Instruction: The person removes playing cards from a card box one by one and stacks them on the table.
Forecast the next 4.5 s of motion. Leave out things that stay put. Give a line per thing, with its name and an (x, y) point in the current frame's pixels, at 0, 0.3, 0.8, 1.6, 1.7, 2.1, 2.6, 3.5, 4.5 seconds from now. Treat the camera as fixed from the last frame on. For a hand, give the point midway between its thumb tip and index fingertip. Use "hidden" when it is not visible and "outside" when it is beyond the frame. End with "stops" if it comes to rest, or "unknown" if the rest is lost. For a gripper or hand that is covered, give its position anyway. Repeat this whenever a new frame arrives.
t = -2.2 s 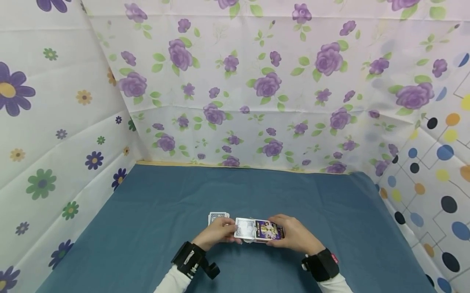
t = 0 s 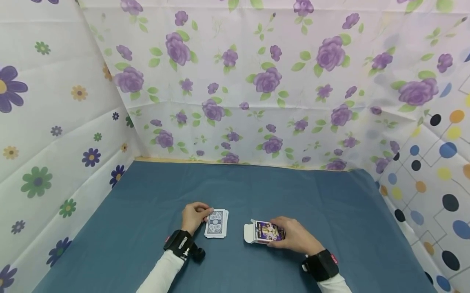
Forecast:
blue-backed playing card: hidden hidden hidden hidden hidden (248, 232) (247, 230) (235, 227) (213, 223)
left hand: (209, 207) (208, 205) (246, 229) (249, 233) (249, 233) (247, 230) (240, 228) (222, 221) (206, 208)

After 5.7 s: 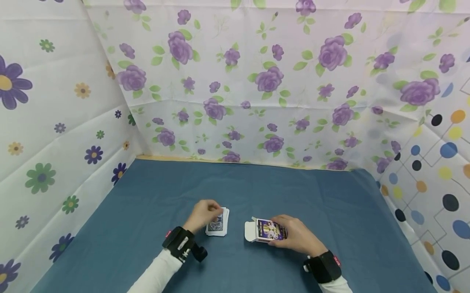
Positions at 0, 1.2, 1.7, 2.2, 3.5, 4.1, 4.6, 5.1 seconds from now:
blue-backed playing card: hidden (249, 236) (244, 233) (234, 231) (212, 222) (214, 220) (209, 222) (209, 222)
left hand: (221, 210) (250, 233) (238, 230) (226, 224) (207, 205) (208, 206) (207, 204) (238, 224)

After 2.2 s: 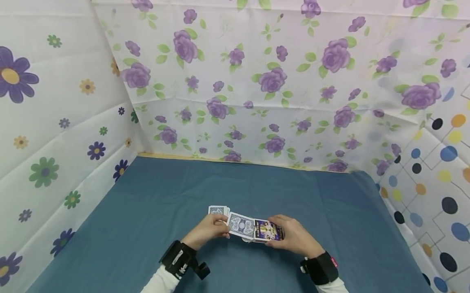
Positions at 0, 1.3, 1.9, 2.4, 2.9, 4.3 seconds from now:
blue-backed playing card: (241, 225) (217, 218) (219, 216) (214, 218) stops
left hand: (228, 223) (208, 204) (209, 205) (208, 203) (240, 223) (242, 230)

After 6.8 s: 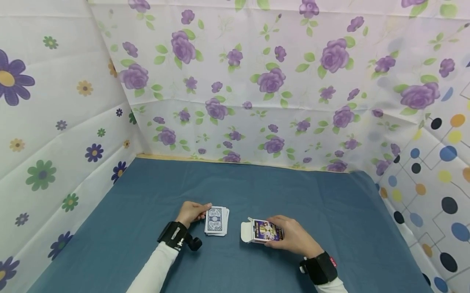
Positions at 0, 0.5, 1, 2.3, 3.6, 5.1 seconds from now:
blue-backed playing card: hidden hidden hidden hidden (235, 220) (215, 220)
left hand: (208, 207) (208, 207) (207, 207) (246, 232) (220, 214) (210, 205)

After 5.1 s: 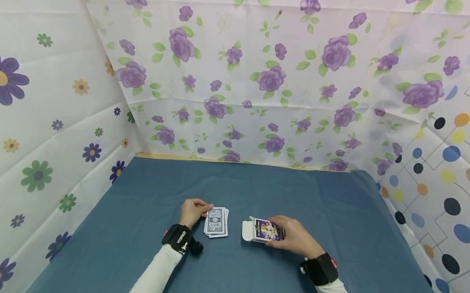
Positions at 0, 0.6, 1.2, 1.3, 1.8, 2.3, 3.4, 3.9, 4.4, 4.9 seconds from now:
left hand: (209, 205) (209, 205) (241, 223) (245, 225) (247, 228) (249, 230) (242, 230) (248, 234) (248, 234) (240, 231)

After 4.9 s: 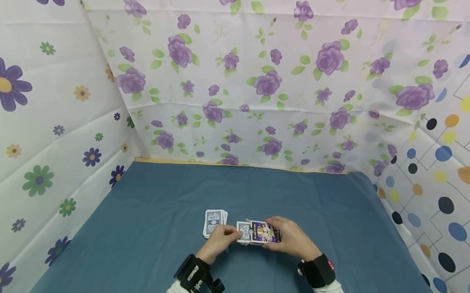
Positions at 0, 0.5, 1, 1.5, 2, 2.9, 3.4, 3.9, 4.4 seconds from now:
blue-backed playing card: (244, 231) (238, 227) (231, 225) (216, 224) (213, 223) (214, 218) stops
left hand: (239, 232) (226, 224) (218, 216) (208, 210) (206, 209) (233, 220) (244, 231) (244, 234) (240, 234)

